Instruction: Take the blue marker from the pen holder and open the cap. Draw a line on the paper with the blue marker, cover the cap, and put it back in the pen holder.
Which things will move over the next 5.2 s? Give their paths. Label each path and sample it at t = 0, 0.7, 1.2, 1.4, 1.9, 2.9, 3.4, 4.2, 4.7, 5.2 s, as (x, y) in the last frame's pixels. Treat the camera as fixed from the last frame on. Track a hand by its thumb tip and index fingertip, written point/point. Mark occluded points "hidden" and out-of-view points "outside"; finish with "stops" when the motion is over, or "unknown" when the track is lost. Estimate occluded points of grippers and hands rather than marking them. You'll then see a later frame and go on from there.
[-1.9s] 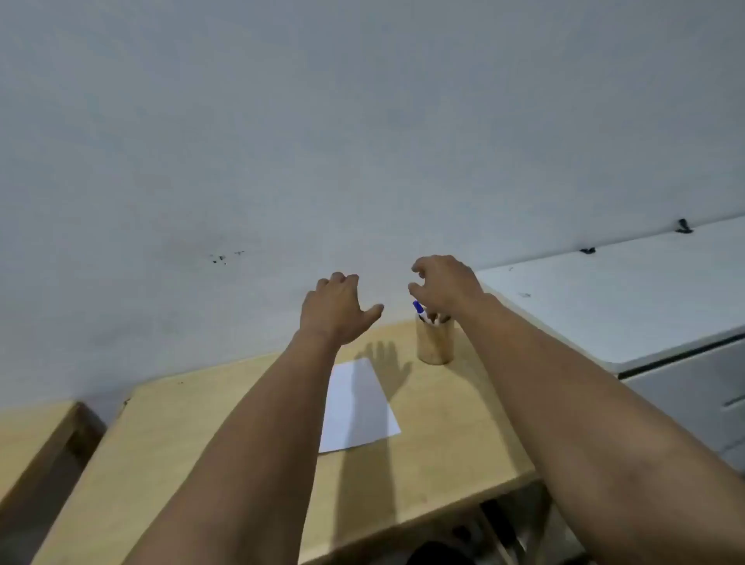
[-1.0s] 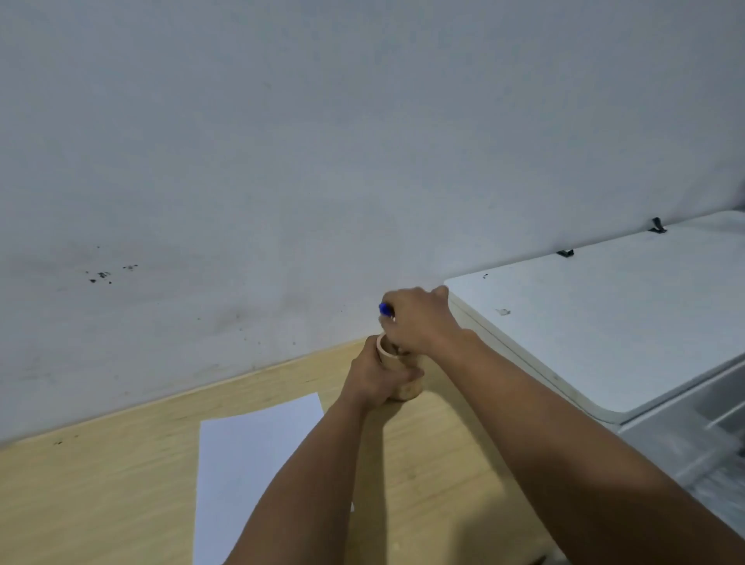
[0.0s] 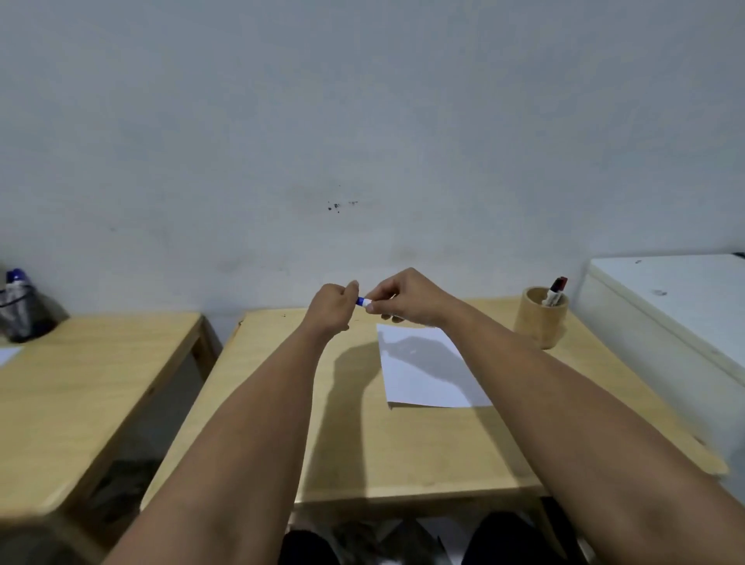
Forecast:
blue marker: (387, 308) (426, 312) (434, 313) (428, 291) (412, 309) (400, 326) (421, 289) (423, 318) (452, 299) (492, 282)
blue marker cap: (360, 301) (344, 326) (333, 343) (333, 343) (333, 343) (333, 343) (333, 343) (367, 315) (416, 290) (465, 271)
left hand: (353, 283)/(351, 308) (342, 340)/(325, 345) (383, 357)/(378, 363) (387, 373)/(373, 372) (398, 382)/(386, 351) (396, 383)/(373, 346) (397, 386)/(375, 352) (365, 310)/(369, 315) (413, 283)/(414, 289) (464, 267)/(464, 271)
right hand: (369, 309)/(369, 310) (413, 309)/(412, 309) (434, 289)/(427, 286) (442, 296)/(428, 277) (396, 300)/(388, 313) (387, 326)/(389, 339) (398, 276)/(404, 290) (434, 324)/(433, 318) (462, 304)/(462, 297) (492, 286)/(495, 284)

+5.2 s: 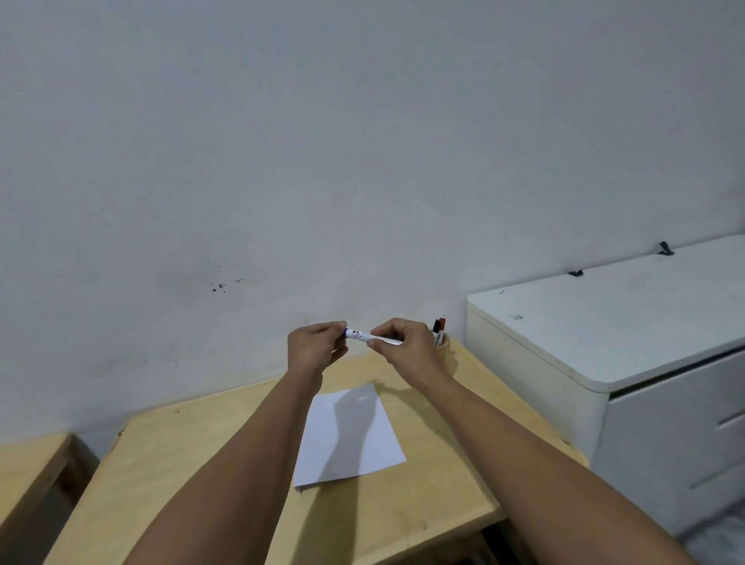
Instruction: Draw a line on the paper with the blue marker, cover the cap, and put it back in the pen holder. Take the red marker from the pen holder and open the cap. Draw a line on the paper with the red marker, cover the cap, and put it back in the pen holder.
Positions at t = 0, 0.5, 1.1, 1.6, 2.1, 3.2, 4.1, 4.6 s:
blue marker: (372, 338) (421, 297) (425, 328) (428, 333) stops
blue marker cap: (345, 333) (419, 272) (424, 309) (427, 319) stops
red marker: (441, 334) (441, 334) (438, 334) (436, 334) (433, 295) (304, 355) (338, 352) (315, 374)
red marker cap: (442, 324) hidden hidden (438, 317) (436, 267) (191, 376) (201, 427) (201, 427)
left hand: (344, 328)/(346, 332) (420, 335)/(398, 313) (446, 357)/(427, 337) (444, 359)/(425, 337) (437, 351)/(404, 314) (199, 371)/(216, 379) (302, 445)/(299, 427) (303, 460)/(295, 431)
right hand: (371, 342)/(372, 340) (421, 304)/(421, 293) (423, 314)/(422, 307) (436, 332)/(431, 327) (431, 282)/(431, 280) (297, 360)/(295, 360) (336, 339)/(326, 334) (291, 370)/(292, 382)

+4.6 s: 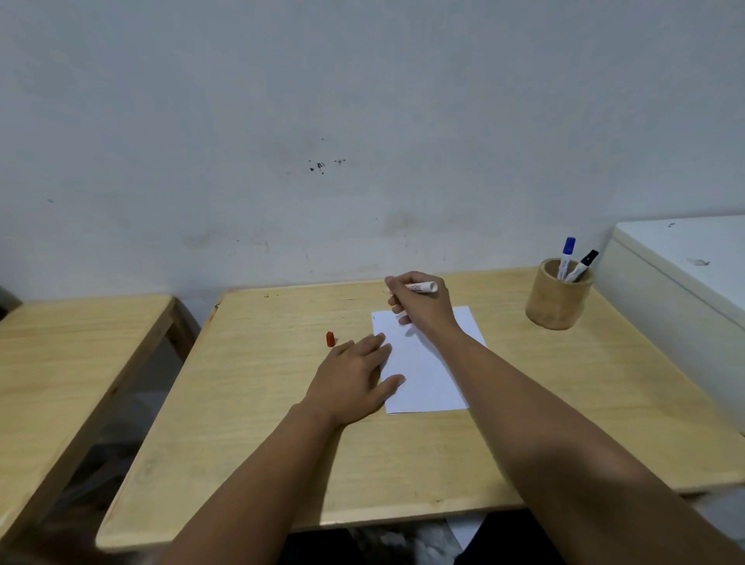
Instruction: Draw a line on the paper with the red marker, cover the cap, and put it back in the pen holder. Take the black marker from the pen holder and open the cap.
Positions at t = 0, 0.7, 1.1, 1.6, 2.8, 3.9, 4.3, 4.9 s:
red marker: (417, 287) (405, 307) (404, 306) (426, 259) (446, 274) (580, 240) (569, 277) (569, 277)
red marker cap: (331, 339) (331, 339) (331, 339) (331, 339) (415, 254) (592, 210) (580, 267) (580, 267)
black marker: (579, 269) (579, 269) (579, 269) (579, 269) (579, 269) (579, 269) (583, 268) (638, 188)
black marker cap: (589, 257) (589, 257) (589, 257) (589, 257) (589, 257) (592, 253) (593, 252) (646, 138)
left hand: (399, 376)/(389, 344) (395, 379)/(367, 337) (395, 379)/(368, 339) (388, 350)/(368, 337) (400, 242)/(398, 243) (570, 289)/(531, 248) (572, 301)/(559, 270) (578, 273)/(532, 233)
right hand: (392, 278)/(391, 291) (387, 308)/(387, 322) (385, 311)/(389, 325) (421, 237)/(408, 253) (454, 283)/(453, 272) (576, 244)/(578, 233) (589, 257)/(589, 255) (645, 147)/(637, 147)

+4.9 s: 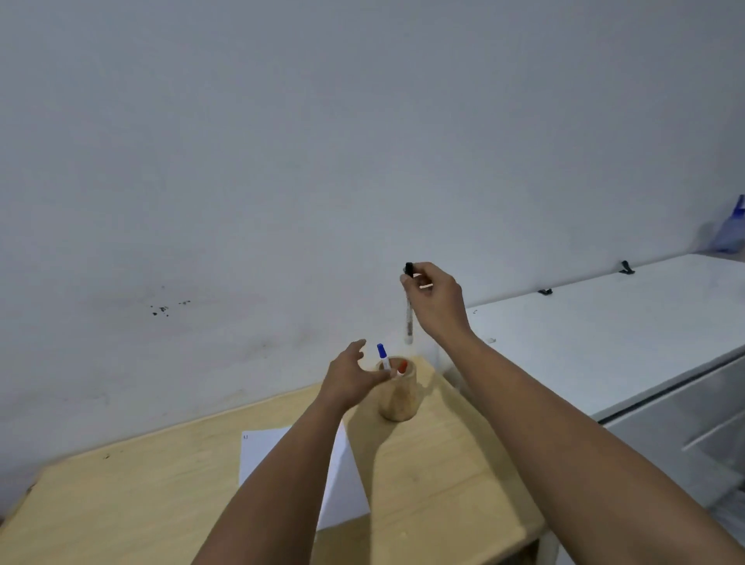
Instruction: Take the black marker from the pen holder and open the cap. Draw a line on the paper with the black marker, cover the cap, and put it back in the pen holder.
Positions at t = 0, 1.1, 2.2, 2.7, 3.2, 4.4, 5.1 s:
black marker: (410, 304) (275, 376) (299, 400) (269, 428) (268, 429) (280, 391) (282, 401)
black marker cap: (409, 269) hidden (174, 483) (174, 483) (174, 483) (174, 484) (241, 395)
left hand: (396, 371)/(363, 341) (153, 418)/(141, 446) (247, 511)/(246, 480) (246, 508)/(245, 472) (244, 508)/(227, 468) (185, 477)/(184, 472) (239, 386)/(244, 390)
right hand: (405, 277)/(403, 276) (277, 380)/(273, 378) (278, 387)/(274, 404) (248, 427)/(250, 437) (248, 432)/(250, 444) (281, 384)/(281, 388) (292, 403)/(296, 396)

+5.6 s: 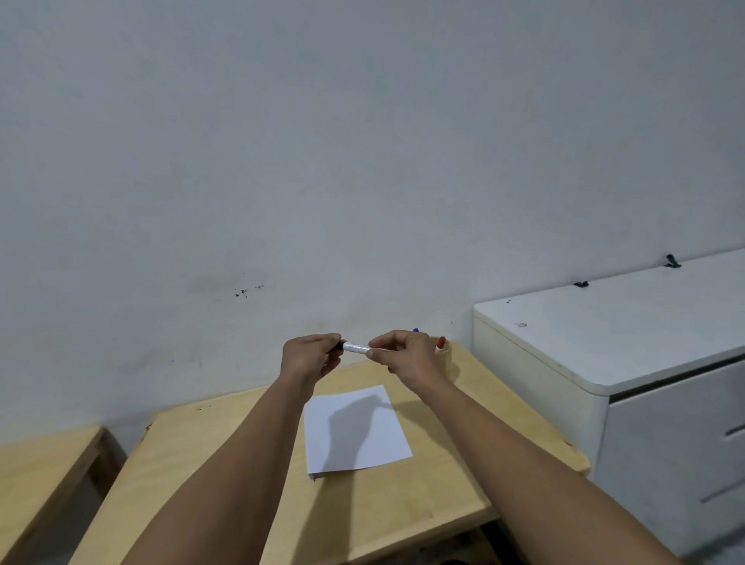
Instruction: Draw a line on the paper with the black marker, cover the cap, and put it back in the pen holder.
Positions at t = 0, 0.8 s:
black marker: (365, 350) (428, 322)
black marker cap: (339, 345) (414, 309)
left hand: (337, 341)/(341, 345) (411, 303)/(404, 309)
right hand: (372, 355)/(374, 350) (436, 331)/(425, 312)

